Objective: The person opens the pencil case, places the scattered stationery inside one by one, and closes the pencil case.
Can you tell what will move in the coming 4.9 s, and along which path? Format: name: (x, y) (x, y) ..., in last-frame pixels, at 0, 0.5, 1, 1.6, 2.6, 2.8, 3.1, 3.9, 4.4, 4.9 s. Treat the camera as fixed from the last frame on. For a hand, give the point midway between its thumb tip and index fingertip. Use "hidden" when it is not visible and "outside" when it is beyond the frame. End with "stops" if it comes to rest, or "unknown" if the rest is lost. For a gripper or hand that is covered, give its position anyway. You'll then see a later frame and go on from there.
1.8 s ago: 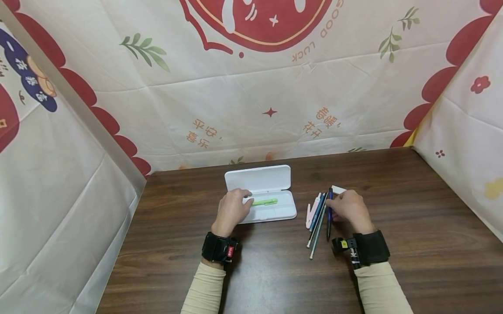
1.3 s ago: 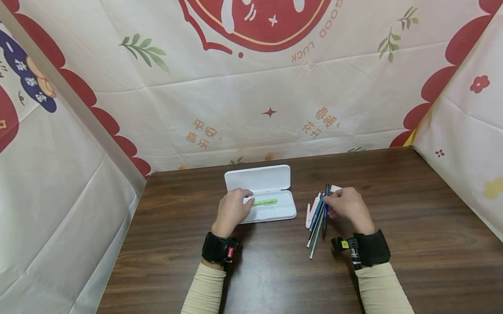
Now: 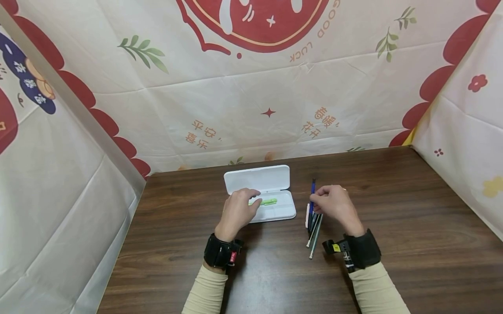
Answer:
blue pen with black cap: (311, 206) (306, 204) (303, 203) (294, 200) (284, 198) (283, 197) (282, 197) (266, 190) (262, 190) (261, 191)
left hand: (269, 196) (271, 197) (273, 198) (283, 202) (290, 204) (289, 204) (287, 201) (271, 194) (266, 193) (265, 194)
right hand: (321, 198) (315, 197) (313, 196) (305, 197) (295, 197) (294, 197) (292, 197) (295, 194) stops

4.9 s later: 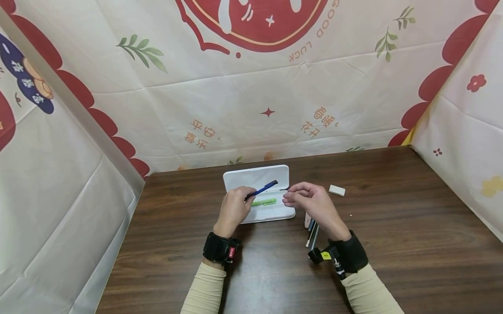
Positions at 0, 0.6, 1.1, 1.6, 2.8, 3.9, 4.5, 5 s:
blue pen with black cap: (260, 191) (261, 193) (261, 195) (260, 198) (258, 199) (261, 204) stops

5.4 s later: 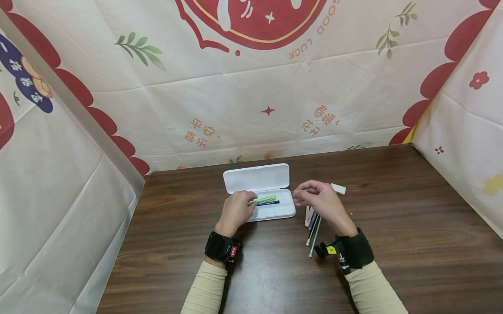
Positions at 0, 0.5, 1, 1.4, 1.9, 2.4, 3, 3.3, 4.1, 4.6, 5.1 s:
right hand: (304, 192) (310, 193) (324, 193) (329, 201) (330, 208) (332, 211) (332, 211) (332, 211) (333, 211) (331, 207) (326, 199)

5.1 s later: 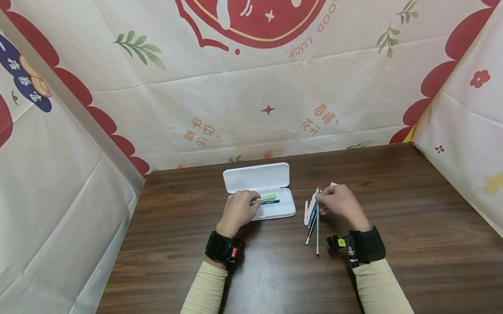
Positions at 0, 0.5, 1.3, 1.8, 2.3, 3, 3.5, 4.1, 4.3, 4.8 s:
gray-green pencil: (317, 221) (311, 214) (300, 209) (296, 207) (292, 206) (284, 202) (282, 200) (279, 197) stops
left hand: (269, 200) (271, 199) (274, 200) (275, 199) (278, 199) stops
right hand: (326, 198) (325, 193) (318, 192) (313, 190) (310, 190) (304, 190) (301, 190) stops

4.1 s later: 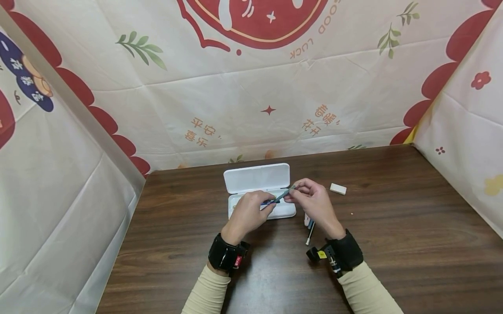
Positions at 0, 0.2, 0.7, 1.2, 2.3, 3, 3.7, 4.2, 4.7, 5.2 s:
gray-green pencil: (280, 197) (280, 197) (278, 195) (277, 194) (274, 194) (270, 193) (265, 193) (261, 193) (259, 195) (258, 196)
left hand: (284, 202) (283, 202) (282, 199) (280, 199) (277, 198) (272, 197) (266, 197) (263, 196) stops
right hand: (299, 190) (299, 190) (299, 189) (299, 189) (299, 188) (305, 185) (310, 182) stops

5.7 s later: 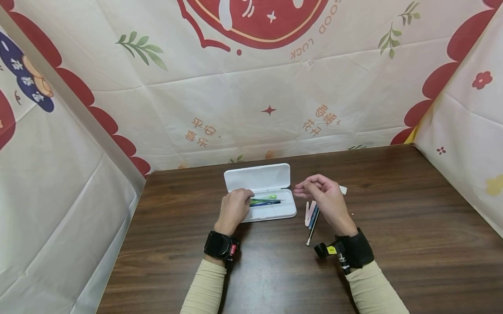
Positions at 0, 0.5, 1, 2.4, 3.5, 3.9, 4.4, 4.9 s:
right hand: (311, 183) (311, 183) (311, 184) (313, 185) (315, 190) (320, 191) (322, 193) (324, 195)

